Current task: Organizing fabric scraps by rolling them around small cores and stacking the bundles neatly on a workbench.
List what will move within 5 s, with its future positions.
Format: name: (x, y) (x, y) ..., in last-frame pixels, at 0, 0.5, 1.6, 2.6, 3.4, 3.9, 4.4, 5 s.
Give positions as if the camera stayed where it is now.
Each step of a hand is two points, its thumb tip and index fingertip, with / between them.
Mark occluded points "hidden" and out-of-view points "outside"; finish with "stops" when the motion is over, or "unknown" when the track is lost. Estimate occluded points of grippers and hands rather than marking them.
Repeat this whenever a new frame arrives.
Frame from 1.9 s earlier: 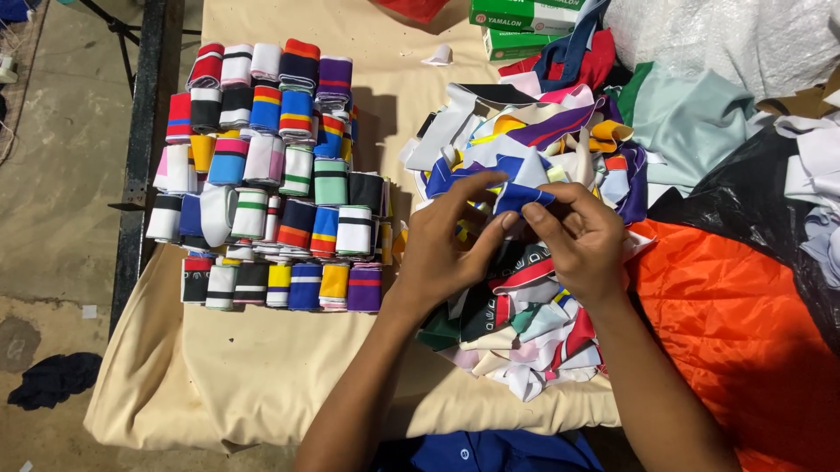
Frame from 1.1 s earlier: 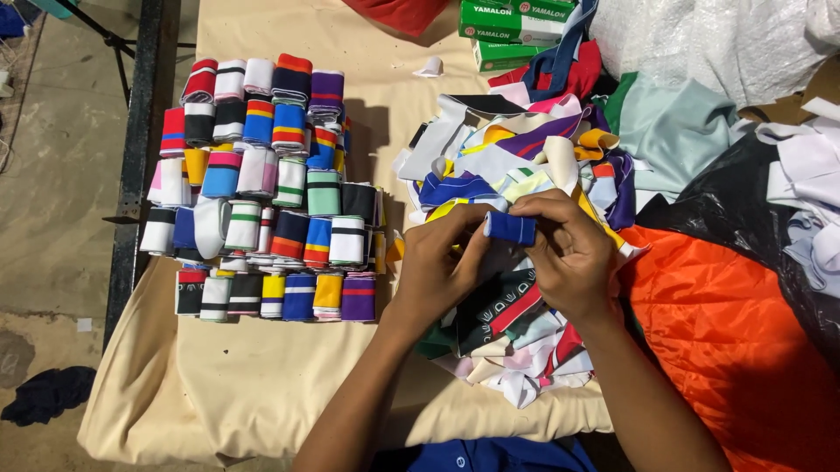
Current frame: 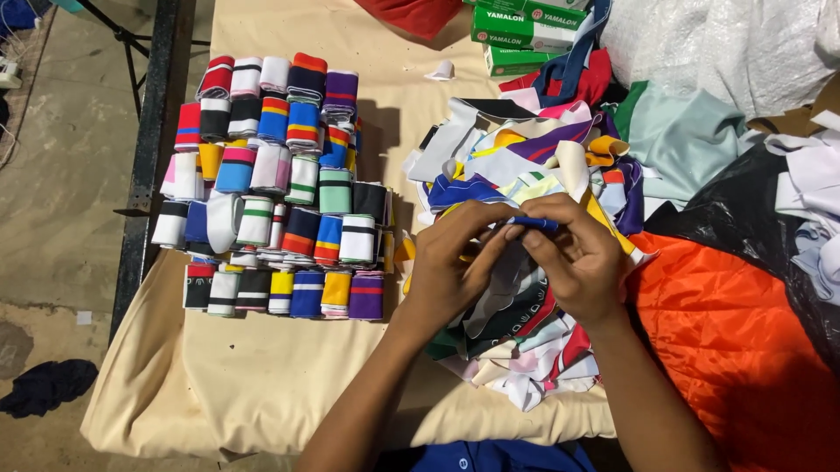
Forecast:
blue fabric strip with pale backing: (532, 226) (591, 214) (583, 227) (520, 212) (502, 224) (499, 216) (510, 213) (503, 229)
left hand: (518, 227)/(523, 210) (550, 280)/(530, 294) (555, 370)/(531, 390) (512, 226)/(512, 193) (471, 212)/(485, 195) (486, 215)/(487, 203) (487, 222)/(490, 203) (483, 223)/(493, 207)
right hand: (531, 230)/(526, 213) (643, 177)/(652, 165) (670, 159)/(681, 145) (520, 214)/(517, 205) (536, 226)/(512, 207) (514, 233)/(512, 194) (518, 226)/(514, 212) (539, 233)/(515, 222)

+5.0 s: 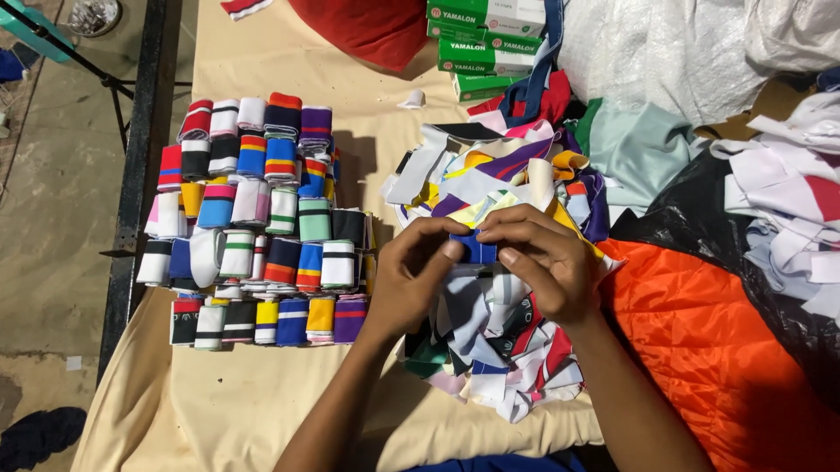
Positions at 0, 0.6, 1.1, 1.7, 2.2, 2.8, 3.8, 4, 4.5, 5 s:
blue fabric strip with pale backing: (472, 248) (467, 233) (464, 237) (462, 246) (466, 238) (457, 253) (457, 241) (460, 241) stops
left hand: (454, 244)/(463, 228) (459, 240)/(463, 223) (454, 239)/(460, 225) (455, 241)/(459, 215) (462, 244)/(457, 224) (433, 245)/(454, 237) (453, 243)/(445, 221) (458, 245)/(452, 223) (461, 241)/(461, 226) (436, 226)/(454, 219)
right hand: (505, 249)/(483, 241) (485, 238)/(474, 221) (481, 245)/(473, 229) (490, 249)/(476, 241) (480, 247)/(477, 232) (477, 247)/(469, 243) (492, 239)/(483, 232) (470, 248)/(473, 236) (479, 243)/(476, 229) (493, 241)/(471, 228)

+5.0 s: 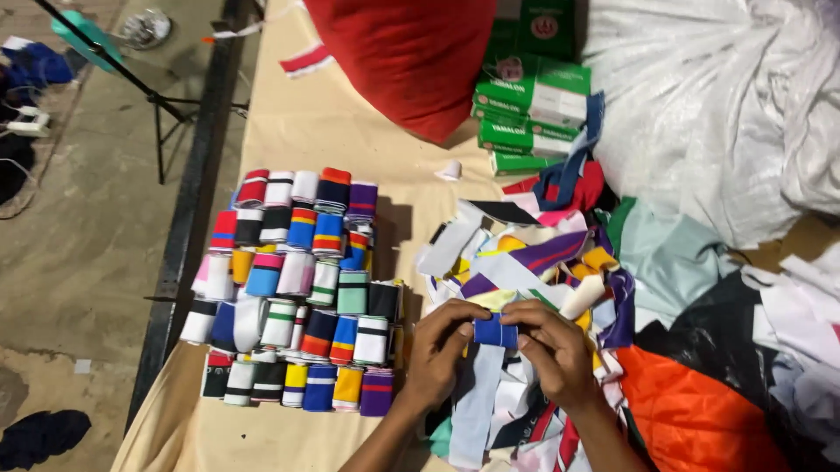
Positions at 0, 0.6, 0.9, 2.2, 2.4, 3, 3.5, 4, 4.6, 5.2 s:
left hand: (471, 324)/(487, 316) (488, 336)/(484, 320) (484, 336)/(488, 327) (468, 325)/(479, 306) (488, 338)/(480, 306) (494, 347)/(491, 330) (489, 341)/(494, 332) (475, 337)/(485, 318) (486, 340)/(487, 324) (492, 342)/(495, 328)
right hand: (522, 339)/(501, 323) (502, 335)/(499, 322) (511, 334)/(492, 313) (519, 344)/(500, 332) (522, 351)/(499, 329) (512, 341)/(498, 325) (510, 343)/(500, 324) (514, 345)/(498, 334) (505, 344)/(491, 320) (508, 349)/(505, 332)

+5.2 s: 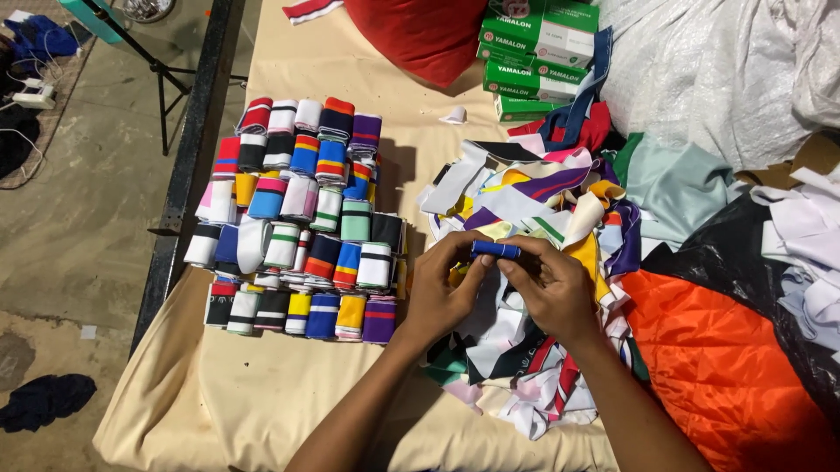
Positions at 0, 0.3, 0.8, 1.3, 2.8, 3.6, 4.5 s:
right hand: (505, 262)/(503, 246) (511, 261)/(505, 246) (525, 257)/(504, 247) (504, 261)/(508, 244) (514, 261)/(500, 242) (512, 269)/(509, 249) (515, 268)/(503, 249)

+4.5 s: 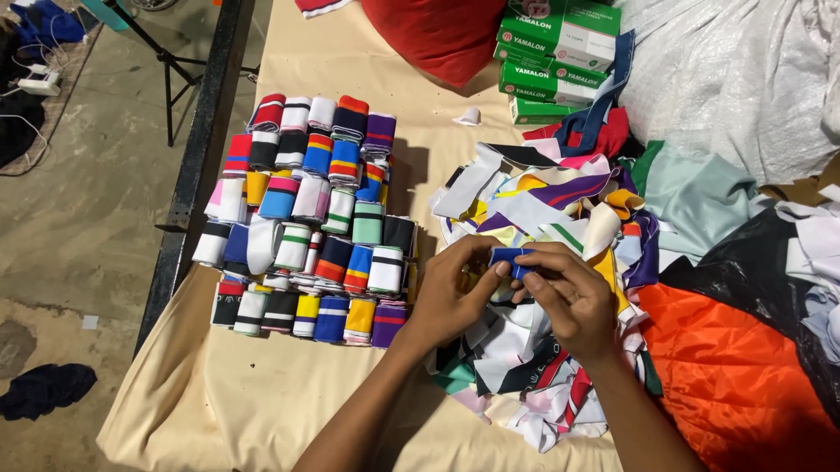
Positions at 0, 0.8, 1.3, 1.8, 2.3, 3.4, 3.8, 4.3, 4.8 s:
blue fabric strip with pale backing: (511, 262) (512, 249) (515, 244) (517, 248) (510, 252) (359, 352) (358, 361) (321, 304) (332, 312)
left hand: (503, 260)/(505, 243) (505, 251)/(509, 240) (506, 248)/(509, 231) (516, 260)/(514, 241) (512, 262)/(513, 249) (345, 364)/(344, 352) (347, 370)/(343, 356) (310, 316)/(302, 310) (314, 313)/(311, 302)
right hand: (532, 279)/(519, 259) (528, 258)/(526, 242) (536, 253)/(526, 225) (532, 254)/(524, 239) (528, 261)/(520, 240) (370, 358)/(365, 346) (363, 374)/(360, 361) (316, 326)/(316, 311) (335, 339)/(326, 321)

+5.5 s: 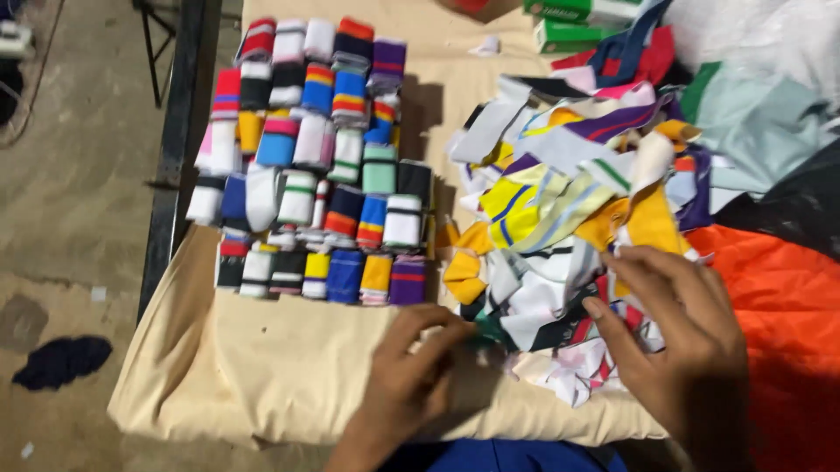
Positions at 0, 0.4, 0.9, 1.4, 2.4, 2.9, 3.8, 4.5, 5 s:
cream fabric strip with white edge: hidden hidden (727, 184) (606, 223) (585, 190) (569, 200) (625, 211) (678, 239) (614, 289)
left hand: (447, 357)/(468, 325) (488, 312)/(519, 251) (536, 249)/(582, 183) (568, 215)/(580, 183) (597, 238)/(600, 233) (573, 135)/(577, 142) (645, 83)/(607, 142) (729, 262)/(710, 246) (626, 164)/(545, 208)
right hand: (588, 299)/(607, 258) (557, 283)/(551, 252) (727, 188)/(713, 174) (643, 161)/(620, 148) (623, 179)/(623, 120) (567, 280)/(547, 230) (669, 365)/(624, 436) (644, 305)/(628, 266) (595, 391)/(545, 403)

